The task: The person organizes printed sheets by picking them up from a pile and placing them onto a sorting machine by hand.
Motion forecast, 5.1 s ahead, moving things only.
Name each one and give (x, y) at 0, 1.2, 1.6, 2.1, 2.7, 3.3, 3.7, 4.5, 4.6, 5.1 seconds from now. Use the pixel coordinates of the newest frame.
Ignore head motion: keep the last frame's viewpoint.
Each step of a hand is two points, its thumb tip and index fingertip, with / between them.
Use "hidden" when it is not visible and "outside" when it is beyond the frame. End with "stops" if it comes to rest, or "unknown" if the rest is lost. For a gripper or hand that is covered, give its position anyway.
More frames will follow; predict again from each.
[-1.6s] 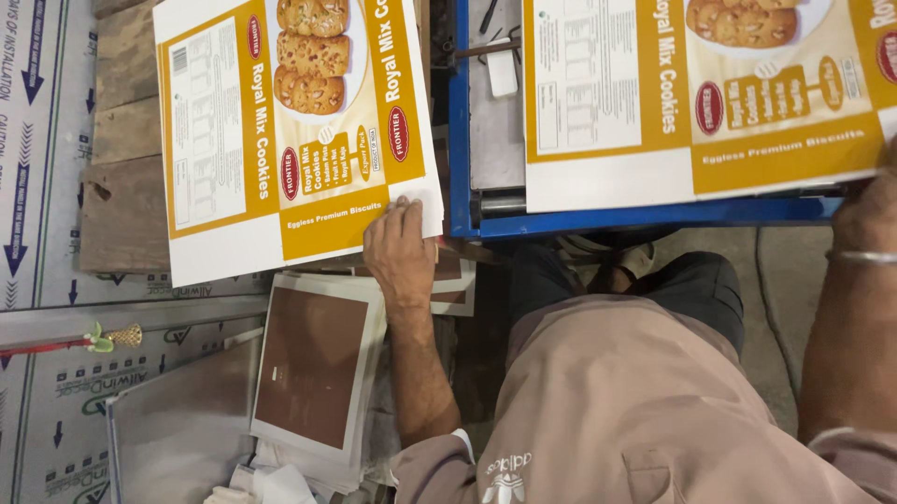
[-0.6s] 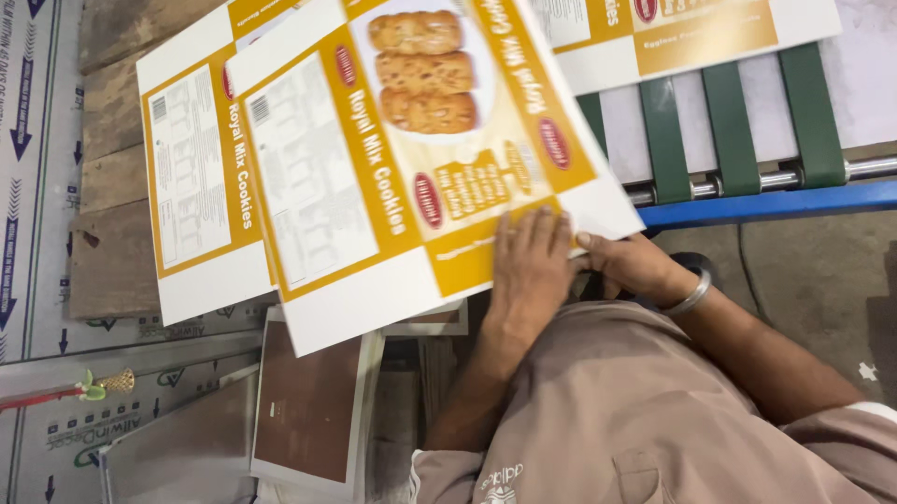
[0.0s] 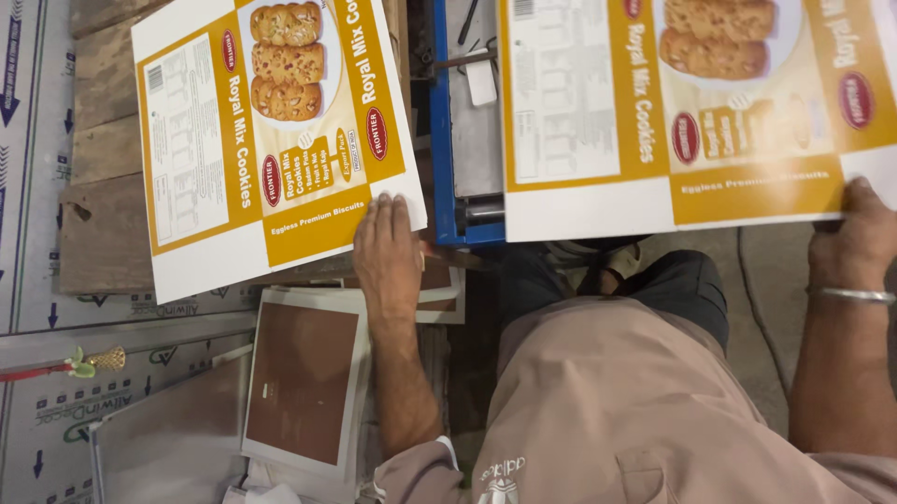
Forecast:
printed cookie box sheet: (698, 77) (749, 44) (749, 44) (749, 44) hidden hidden hidden hidden hidden hidden
printed cookie box sheet: (271, 115) (271, 115) (273, 122) (496, 131) (708, 92) (708, 65) (714, 41) (714, 41) (714, 41) hidden
printed cookie box sheet: hidden hidden hidden (274, 103) (274, 103) (274, 103) (282, 107) (422, 149) (468, 138) (686, 86)
left hand: (412, 232)/(398, 195) (417, 241)/(388, 209) (375, 221)/(366, 198) (544, 263)/(521, 217) (405, 215)/(399, 190) (406, 221)/(402, 198) (391, 230)/(378, 201) (587, 266)/(569, 211) (554, 261)/(530, 209) (396, 219)/(385, 189)
right hand: (861, 175)/(856, 155) (772, 184)/(756, 179) (695, 193)/(676, 179) (701, 179)/(701, 146) (889, 211)/(873, 190) (881, 165)/(867, 137) (793, 173)/(782, 165) (609, 199)/(602, 164) (667, 182)/(672, 142) (863, 192)/(842, 160)

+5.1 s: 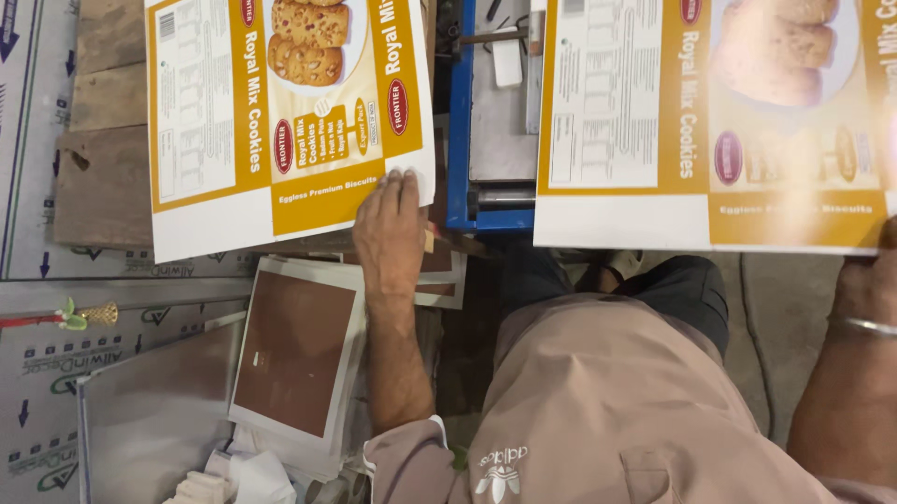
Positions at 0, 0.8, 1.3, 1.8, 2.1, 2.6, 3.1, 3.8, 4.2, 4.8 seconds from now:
printed cookie box sheet: (736, 91) (743, 65) (807, 43) (807, 43) (807, 43) hidden hidden hidden hidden hidden
printed cookie box sheet: (287, 87) (287, 87) (293, 87) (437, 105) (531, 105) (739, 90) (739, 99) (719, 58) (719, 58) hidden
printed cookie box sheet: hidden hidden hidden (224, 117) (224, 117) (224, 117) (224, 117) (271, 98) (444, 128) (698, 97)
left hand: (416, 203)/(409, 172) (419, 211)/(421, 185) (416, 228)/(412, 193) (572, 235)/(569, 191) (542, 249)/(523, 201) (418, 211)/(410, 174) (414, 207)/(413, 179) (362, 196)/(354, 165) (614, 266)/(602, 209) (416, 185)/(414, 163)
right hand: (889, 215)/(871, 180) outside/(878, 165) (786, 184)/(769, 177) (617, 230)/(596, 207) (718, 189)/(723, 162) (892, 224)/(875, 204) (880, 236)/(883, 217) (774, 200)/(755, 189) (642, 207)/(631, 168) (836, 219)/(843, 183)

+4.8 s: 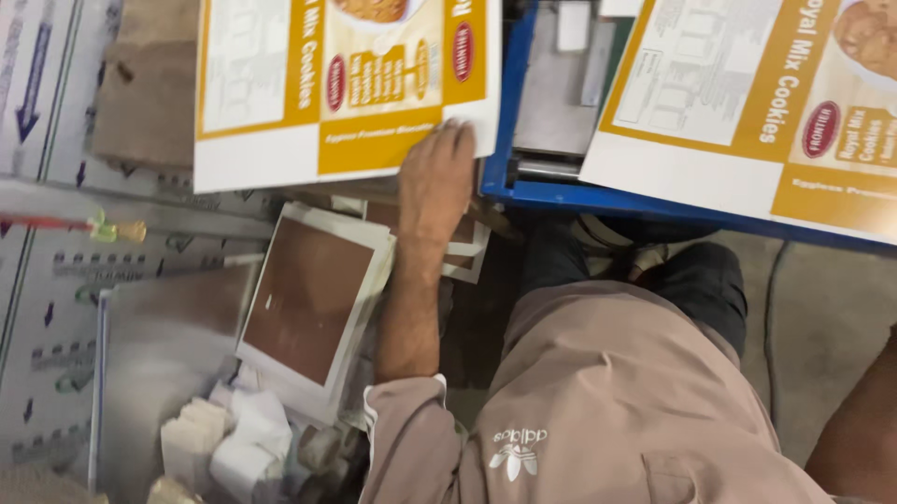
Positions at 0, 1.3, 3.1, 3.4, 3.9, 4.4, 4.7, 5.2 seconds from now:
printed cookie box sheet: (785, 91) outside outside outside outside hidden hidden hidden
printed cookie box sheet: (343, 63) outside outside outside outside outside outside outside
left hand: (463, 150)/(465, 126) (456, 131)/(441, 90) (459, 126)/(441, 92) (485, 125)/(472, 89) (641, 150)/(623, 104) (442, 147)/(433, 104) (437, 155)/(438, 114) (421, 152)/(419, 103)
right hand: outside outside outside (685, 98)/(668, 89) (841, 82)/(850, 64) outside outside (876, 170)/(864, 160)

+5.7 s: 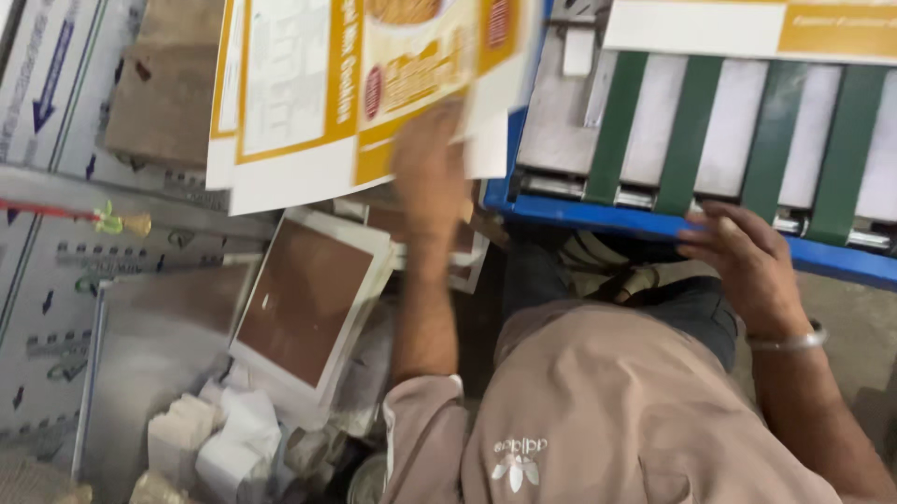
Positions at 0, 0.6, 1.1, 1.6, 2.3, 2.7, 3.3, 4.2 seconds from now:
printed cookie box sheet: (371, 70) (725, 94) (795, 118) (793, 109) outside stops
printed cookie box sheet: (224, 119) (224, 119) (224, 119) (224, 119) (224, 119) (224, 119) (224, 119) (542, 32)
left hand: (460, 143)/(463, 107) (504, 185)/(484, 139) (468, 167)/(468, 135) (474, 176)/(465, 144) (599, 306)/(623, 213) (630, 321)/(649, 284) (529, 254)/(521, 224) (592, 209)/(596, 172)
right hand: (723, 222)/(705, 203) outside/(893, 137) outside outside (711, 305)/(668, 265) (648, 324)/(609, 269) (678, 274)/(661, 234) (642, 204)/(627, 178)

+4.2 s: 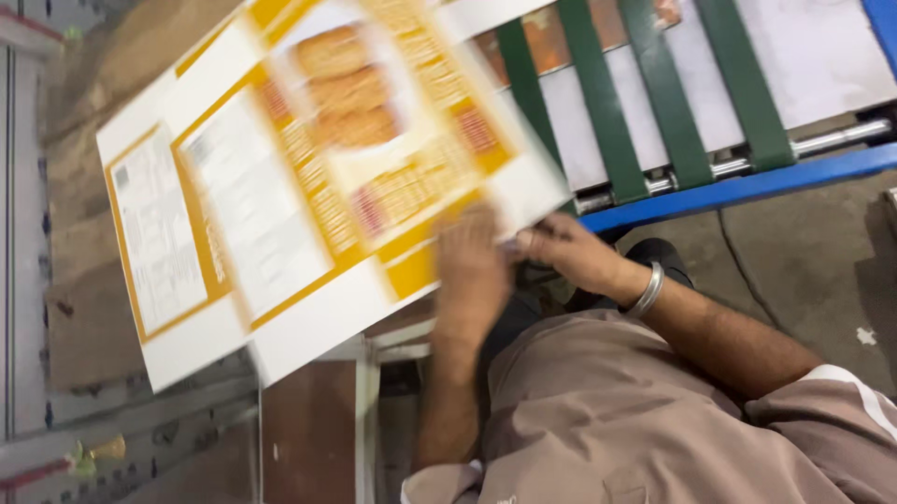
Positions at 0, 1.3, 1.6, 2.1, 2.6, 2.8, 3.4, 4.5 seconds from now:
printed cookie box sheet: (357, 154) (564, 60) (522, 77) (522, 77) (522, 77) hidden hidden hidden
printed cookie box sheet: (165, 231) (165, 231) (224, 193) (250, 184) (425, 139) (561, 92) (623, 57) (610, 69)
left hand: (495, 252)/(481, 222) (365, 270)/(353, 247) (351, 280)/(332, 250) (365, 258)/(349, 227) (499, 256)/(467, 219) (418, 259)/(384, 230) (382, 259)/(361, 236) (373, 255)/(344, 239)
right hand: (530, 231)/(511, 211) (749, 94)/(747, 87) (728, 137)/(719, 134) (612, 185)/(596, 177) (617, 164)/(617, 130) (740, 111)/(743, 75) (795, 113)/(769, 95) (761, 114)/(759, 99)

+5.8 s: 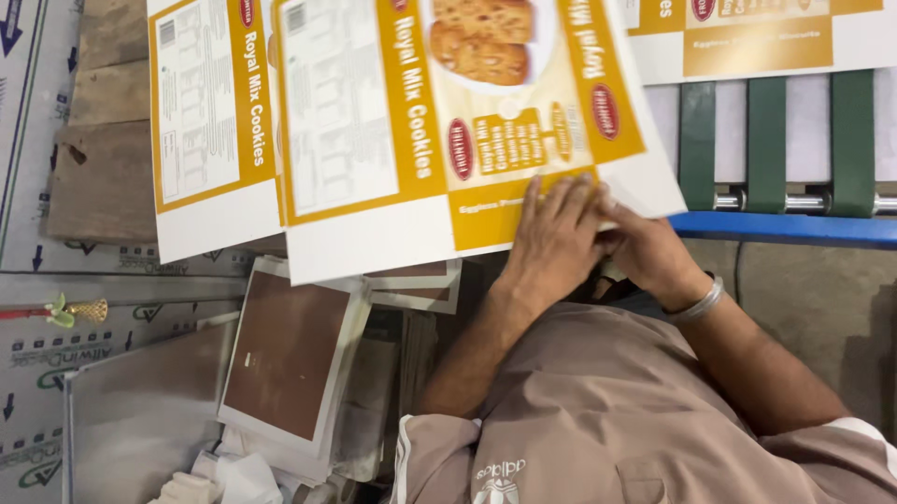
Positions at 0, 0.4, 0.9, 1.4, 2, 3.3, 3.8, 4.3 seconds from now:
printed cookie box sheet: (462, 95) (661, 87) (725, 76) (713, 110) (719, 84) (777, 46) hidden hidden
printed cookie box sheet: (213, 105) (213, 105) (213, 105) (288, 89) (293, 83) (504, 113) (716, 81) (713, 113)
left hand: (591, 237)/(585, 184) (458, 206)/(430, 168) (416, 204)/(408, 181) (411, 200)/(388, 168) (413, 198)/(389, 170) (560, 236)/(540, 189) (411, 187)/(401, 168) (411, 192)/(400, 165)
right hand: (615, 199)/(601, 176) (840, 171)/(850, 141) (890, 184)/(864, 158) (878, 236)/(861, 218) (876, 175)/(868, 158) (673, 177)/(678, 148) (877, 171)/(856, 144) (869, 243)/(849, 220)

